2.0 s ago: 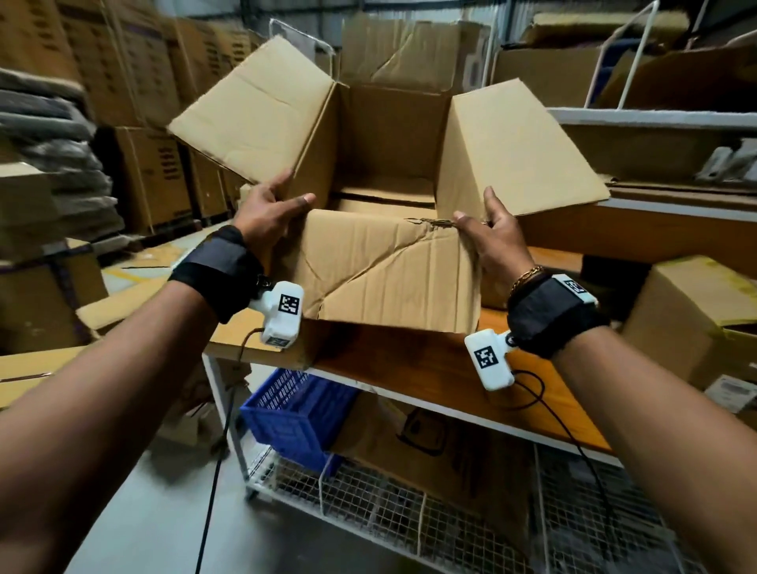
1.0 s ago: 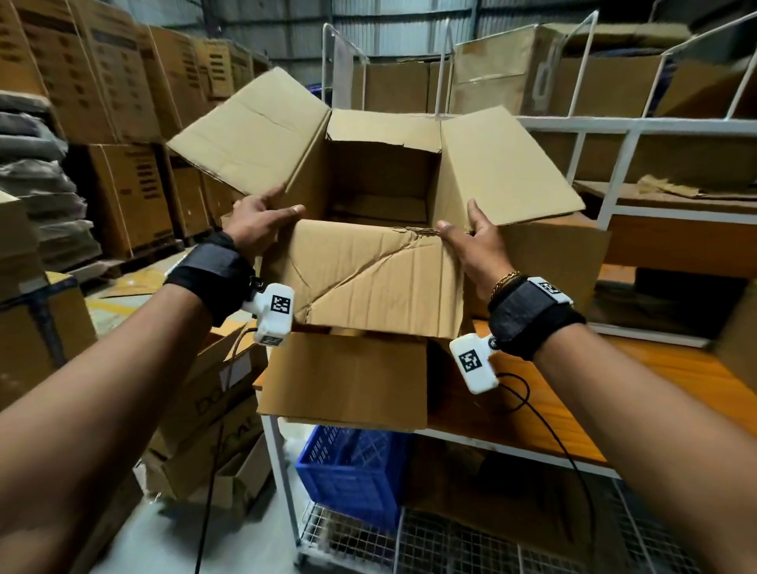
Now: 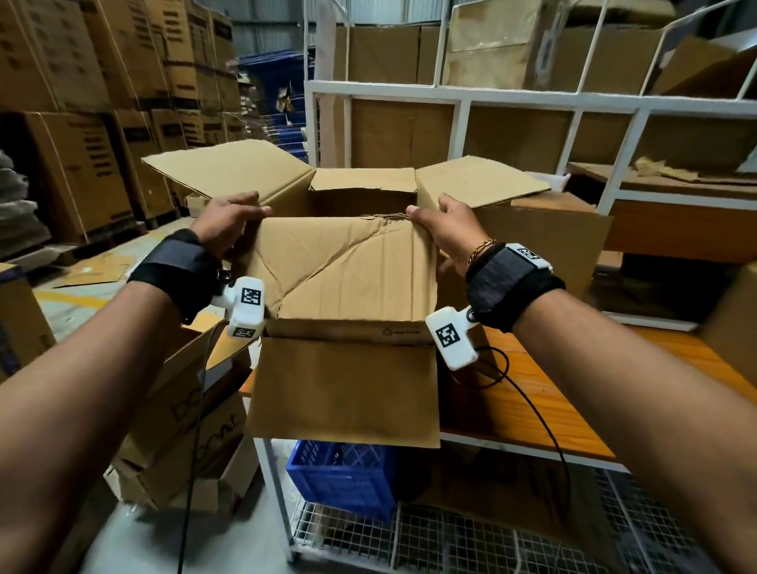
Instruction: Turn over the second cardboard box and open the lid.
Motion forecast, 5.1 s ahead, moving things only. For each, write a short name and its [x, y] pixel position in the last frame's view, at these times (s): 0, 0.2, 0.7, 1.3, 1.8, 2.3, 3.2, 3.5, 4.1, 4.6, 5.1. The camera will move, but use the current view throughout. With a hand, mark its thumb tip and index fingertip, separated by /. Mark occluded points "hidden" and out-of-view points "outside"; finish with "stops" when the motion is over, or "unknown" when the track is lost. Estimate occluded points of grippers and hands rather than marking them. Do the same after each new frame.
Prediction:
large plain cardboard box with creased flaps: [352, 231] [353, 243] [349, 275] [354, 307] [354, 314] [358, 319] [357, 330] [354, 334] [353, 324] [356, 335] [347, 348]
left hand: [269, 212]/[260, 198] [276, 225]/[267, 210] [284, 268]/[272, 256] [298, 305]/[281, 292] [286, 315]/[248, 316] [368, 257]/[345, 229] [363, 262]/[350, 226] [360, 268]/[348, 233] [365, 271]/[353, 239] [379, 333]/[375, 336] [377, 321]/[362, 326]
right hand: [409, 206]/[442, 196] [412, 226]/[445, 217] [407, 265]/[439, 254] [407, 310]/[436, 293] [459, 295]/[503, 279] [373, 206]/[396, 180] [347, 279]/[357, 257] [363, 239]/[365, 211] [371, 236]/[369, 219] [373, 237]/[373, 215] [375, 244]/[375, 220]

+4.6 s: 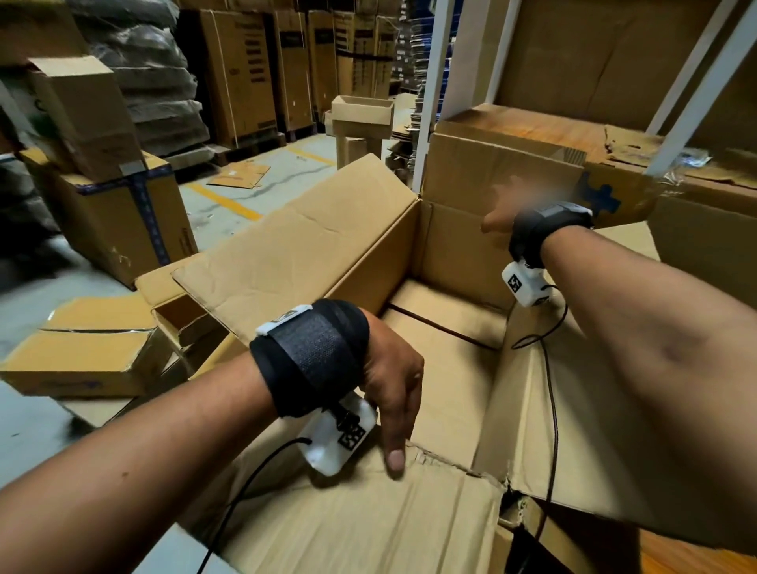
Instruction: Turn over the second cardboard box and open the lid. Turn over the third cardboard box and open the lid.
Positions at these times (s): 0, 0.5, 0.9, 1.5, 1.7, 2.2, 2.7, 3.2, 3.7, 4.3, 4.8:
large plain cardboard box with creased flaps: [420, 355] [400, 369] [401, 359] [411, 347] [412, 352] outside stops
left hand: [408, 470]/[408, 449] [418, 430]/[401, 405] [424, 393]/[409, 370] [436, 392]/[426, 355] [438, 365]/[435, 313] [432, 291]/[414, 199] outside/[707, 310] unknown
right hand: [484, 227]/[496, 190] [484, 238]/[497, 197] [489, 227]/[508, 200] [500, 218]/[511, 187] [497, 223]/[514, 188] [512, 257]/[553, 186] [727, 472]/outside unknown

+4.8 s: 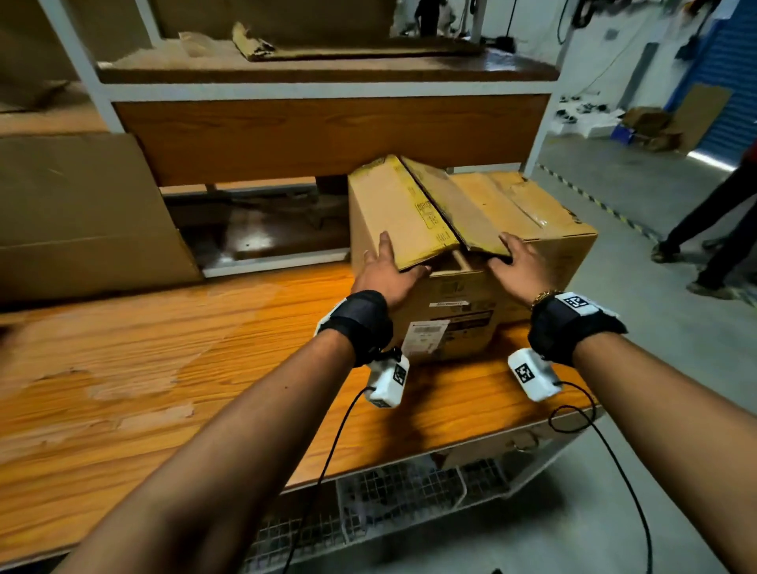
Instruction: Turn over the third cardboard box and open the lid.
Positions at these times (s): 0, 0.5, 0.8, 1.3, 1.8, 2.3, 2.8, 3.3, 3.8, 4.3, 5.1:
medium cardboard box with yellow tape and white label: [428, 260] [384, 280] [277, 323] [120, 397] [88, 411] [131, 391] [135, 390] [133, 389] [125, 407] [147, 375] [110, 381]
left hand: [427, 265]/[382, 231] [356, 285]/[343, 246] [218, 329]/[210, 285] outside outside outside outside outside outside [32, 461]/[3, 406] outside/[12, 423]
right hand: [487, 258]/[501, 234] [451, 271]/[448, 242] [341, 304]/[338, 269] [182, 385]/[208, 338] [203, 374]/[243, 278] [204, 373]/[249, 352] [150, 397]/[214, 326] [140, 288]/[186, 293] [157, 515]/[180, 413] [127, 466]/[156, 423] [160, 406]/[180, 357]

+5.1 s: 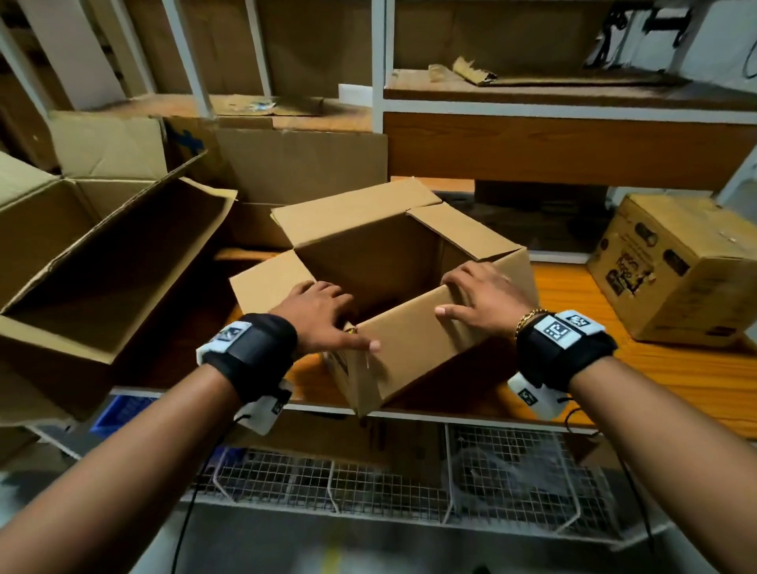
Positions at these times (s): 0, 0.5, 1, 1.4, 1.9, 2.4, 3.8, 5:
medium cardboard box with yellow tape and white label: [390, 290] [383, 273] [394, 280] [394, 283] [378, 293] [369, 293] [377, 297] outside
left hand: [377, 340]/[351, 296] [397, 326]/[384, 283] [401, 323]/[382, 288] [390, 326]/[382, 279] [373, 306]/[350, 313] [324, 328]/[282, 297] [374, 325]/[325, 293] outside
right hand: [436, 308]/[442, 283] [384, 303]/[391, 291] [462, 316]/[486, 286] [441, 319]/[480, 310] [468, 288]/[480, 280] [480, 271]/[501, 236] [430, 302]/[443, 261] outside

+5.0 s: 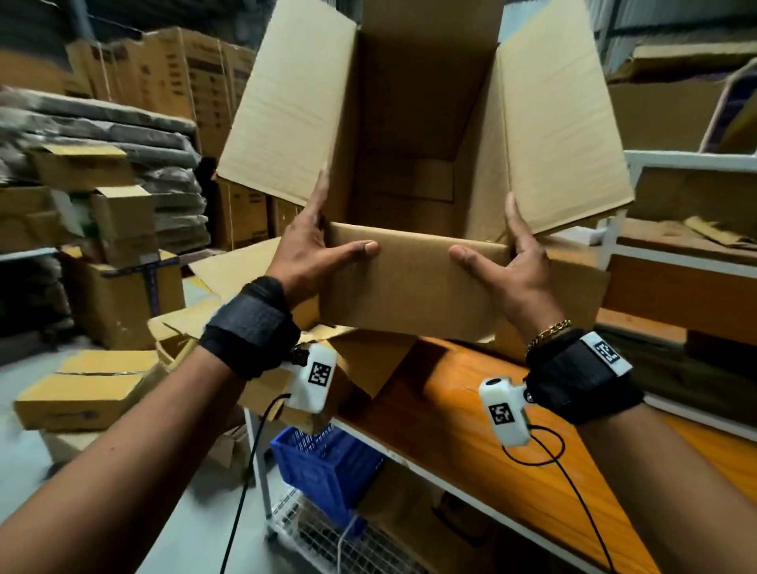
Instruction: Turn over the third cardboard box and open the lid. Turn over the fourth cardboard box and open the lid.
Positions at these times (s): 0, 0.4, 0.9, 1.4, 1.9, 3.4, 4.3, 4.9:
medium cardboard box with yellow tape and white label: [414, 195] [362, 172] [332, 189] [342, 237] [342, 276] [335, 301] [398, 260] [398, 260]
left hand: [375, 244]/[324, 166] [312, 212]/[263, 143] [265, 211]/[240, 162] [267, 237]/[261, 203] [276, 260]/[273, 236] [259, 319]/[284, 294] [368, 282]/[369, 249] [721, 429]/[687, 374]
right hand: [457, 247]/[514, 190] [381, 214]/[431, 166] [323, 217]/[372, 186] [303, 243]/[355, 228] [296, 263]/[351, 262] [285, 312]/[315, 300] [391, 300]/[419, 273] outside

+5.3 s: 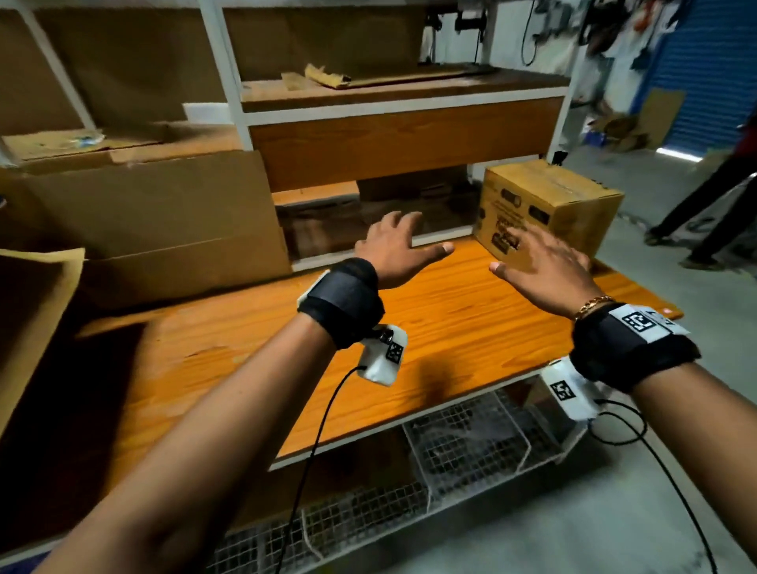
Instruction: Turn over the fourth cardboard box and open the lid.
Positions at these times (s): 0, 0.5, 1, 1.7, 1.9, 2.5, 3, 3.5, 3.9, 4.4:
small printed baby wash carton: [546, 213] [546, 213] [550, 216] [514, 227] [465, 238] [354, 275] [346, 297] [348, 293] [328, 275] [309, 290]
left hand: [450, 246]/[418, 216] [501, 213]/[474, 195] [563, 200]/[533, 193] [538, 199]/[507, 194] [493, 214]/[460, 207] [338, 254]/[318, 268] [332, 297]/[306, 287] [337, 293]/[306, 286] [302, 309]/[294, 315] [294, 294]/[267, 283]
right hand: [492, 261]/[510, 226] [529, 211]/[540, 195] [584, 185]/[582, 179] [561, 191]/[555, 183] [515, 206]/[508, 195] [372, 272]/[359, 245] [394, 281]/[390, 262] [413, 261]/[408, 237] [353, 272]/[334, 245] [329, 277]/[321, 261]

